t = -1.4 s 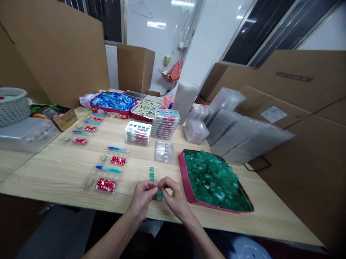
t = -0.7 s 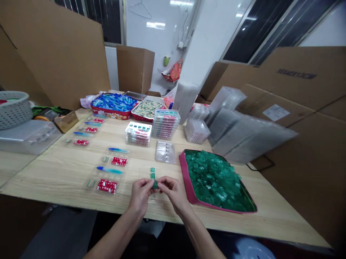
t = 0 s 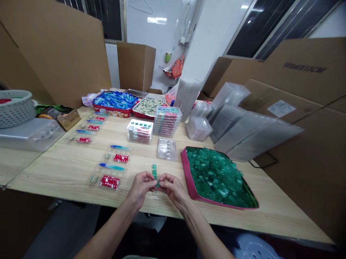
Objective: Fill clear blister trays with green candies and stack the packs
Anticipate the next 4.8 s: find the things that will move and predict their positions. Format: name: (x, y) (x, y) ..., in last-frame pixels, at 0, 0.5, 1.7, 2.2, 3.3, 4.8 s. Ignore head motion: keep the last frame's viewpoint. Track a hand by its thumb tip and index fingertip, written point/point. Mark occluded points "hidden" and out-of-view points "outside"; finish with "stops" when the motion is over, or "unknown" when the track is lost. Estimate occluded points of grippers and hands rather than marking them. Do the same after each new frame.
clear blister tray: (154, 178) (154, 179) (139, 180) (118, 150) (128, 126) hidden
blister pack with blue pen and red item: (118, 155) (118, 155) (118, 155) (118, 155) (127, 129) (143, 125)
blister pack with blue pen and red item: (108, 177) (108, 177) (108, 177) (108, 177) (108, 177) (137, 179)
left hand: (160, 182)/(155, 181) (155, 192)/(157, 192) (127, 186)/(132, 180) (110, 142)/(110, 144) (118, 125)/(119, 124) (135, 191)/(138, 168)
right hand: (159, 183)/(162, 181) (159, 192)/(158, 194) (156, 175)/(158, 176) (130, 148)/(133, 149) (140, 130)/(141, 128) (205, 170)/(203, 168)

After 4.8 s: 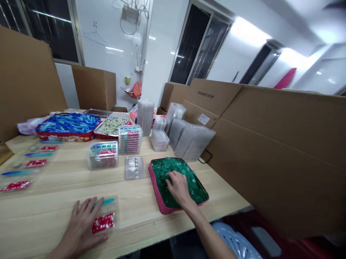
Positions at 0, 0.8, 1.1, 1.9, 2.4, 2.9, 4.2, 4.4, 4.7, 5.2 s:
clear blister tray: hidden (133, 167) (134, 167) (134, 165) (127, 208) (129, 220) (127, 216) stops
blister pack with blue pen and red item: (101, 217) (74, 217) stops
left hand: (100, 234)/(102, 201) (134, 211)/(131, 196) (136, 209)/(132, 193) (135, 200)/(133, 193) (132, 219)/(133, 202) (131, 246)/(136, 217) (127, 244)/(133, 221) (127, 243)/(133, 217) (126, 241)/(132, 216) (126, 244)/(130, 218)
right hand: (166, 180)/(165, 179) (138, 176)/(134, 176) (137, 176)/(135, 177) (136, 173)/(135, 176) (154, 181)/(153, 181) (165, 170)/(161, 168) (156, 174)/(150, 173) (161, 174)/(155, 173) (161, 175)/(155, 174) (157, 179)/(152, 177)

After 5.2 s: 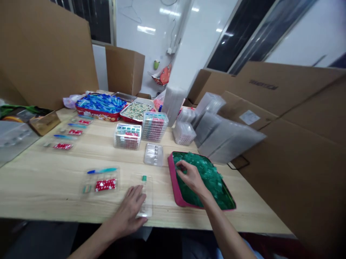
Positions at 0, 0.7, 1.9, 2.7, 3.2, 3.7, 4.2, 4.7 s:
green candy: (177, 167) (143, 185) stops
green candy: hidden hidden (181, 167) (143, 193) stops
left hand: (141, 218)/(147, 199) (144, 221)/(147, 200) (140, 219)/(147, 199) (136, 214)/(143, 212) (136, 214)/(143, 213) (139, 216)/(139, 216) (142, 199)/(146, 199) (144, 196)/(140, 196)
right hand: (178, 171)/(173, 168) (147, 186)/(142, 187) (183, 168)/(179, 165) (150, 189)/(146, 188) (188, 165)/(183, 161) (148, 202)/(143, 197) (144, 204)/(143, 201) (143, 197)/(143, 198)

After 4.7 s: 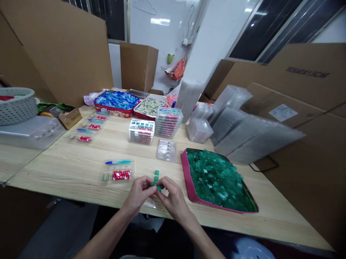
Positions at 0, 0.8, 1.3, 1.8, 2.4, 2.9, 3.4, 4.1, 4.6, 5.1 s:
green candy: (159, 188) (157, 187) (157, 185) (163, 171) (161, 167) (168, 174) (159, 172) (157, 187) (153, 191) (153, 190)
green candy: hidden hidden hidden hidden (157, 165) (142, 158) (148, 178) (145, 194) (139, 192) (152, 184)
left hand: (159, 187)/(154, 187) (159, 188)/(154, 186) (158, 179)/(152, 182) (163, 169)/(159, 168) (161, 161)/(153, 162) (145, 153)/(139, 151) (160, 175)/(159, 176) (155, 185)/(152, 183) (138, 173)/(144, 181) (149, 179)/(150, 182)
right hand: (157, 189)/(157, 190) (158, 190)/(160, 193) (161, 188)/(161, 193) (160, 171)/(164, 176) (162, 169)/(166, 176) (168, 171)/(170, 175) (160, 175)/(163, 175) (159, 187)/(158, 186) (154, 191)/(150, 191) (153, 188)/(150, 182)

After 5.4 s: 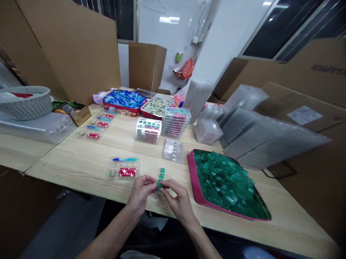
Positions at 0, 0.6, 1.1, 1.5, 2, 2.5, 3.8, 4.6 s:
clear blister tray: (159, 186) (158, 186) (157, 183) (157, 182) (158, 183) (157, 198) (127, 166) (149, 122)
blister pack with blue pen and red item: (124, 168) (124, 168) (124, 168) (124, 168) (124, 168) (124, 168) (126, 168) (148, 123)
green candy: (159, 184) (157, 197) (157, 194) (157, 192) (156, 195) hidden hidden hidden
left hand: (159, 184)/(155, 183) (150, 196)/(153, 196) (149, 199)/(154, 201) (149, 199)/(154, 202) (149, 200)/(153, 204) (145, 216)/(152, 211) (110, 166)/(112, 166) (134, 120)/(137, 118)
right hand: (160, 188)/(158, 185) (160, 198)/(154, 198) (162, 195)/(158, 196) (162, 192)/(158, 195) (159, 194)/(156, 198) (171, 197)/(162, 192) (139, 161)/(139, 160) (159, 120)/(160, 119)

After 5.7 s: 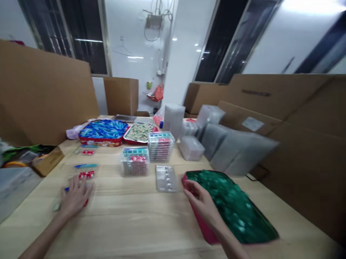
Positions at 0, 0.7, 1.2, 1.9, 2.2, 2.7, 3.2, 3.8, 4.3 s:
clear blister tray: (166, 178) (167, 179) (168, 179) (170, 237) (164, 245) (171, 258) (171, 258) (162, 251) (164, 251)
blister pack with blue pen and red item: (73, 198) (130, 232) (116, 230) (104, 239) stops
green candy: hidden hidden hidden hidden hidden (180, 225) (171, 231) (160, 222) (161, 221)
left hand: (90, 186)/(86, 177) (146, 233)/(145, 211) (133, 229)/(131, 209) (179, 258)/(179, 229) outside/(177, 243) (181, 233)/(181, 233) (167, 233)/(166, 231) (169, 258)/(171, 252) (168, 258)/(170, 253)
right hand: (185, 190)/(184, 185) (171, 190)/(169, 190) (173, 188)/(170, 189) (206, 198)/(201, 198) (213, 201)/(207, 200) (182, 230)/(181, 222) (174, 230)/(172, 228) (170, 220)/(165, 221) (204, 203)/(197, 198)

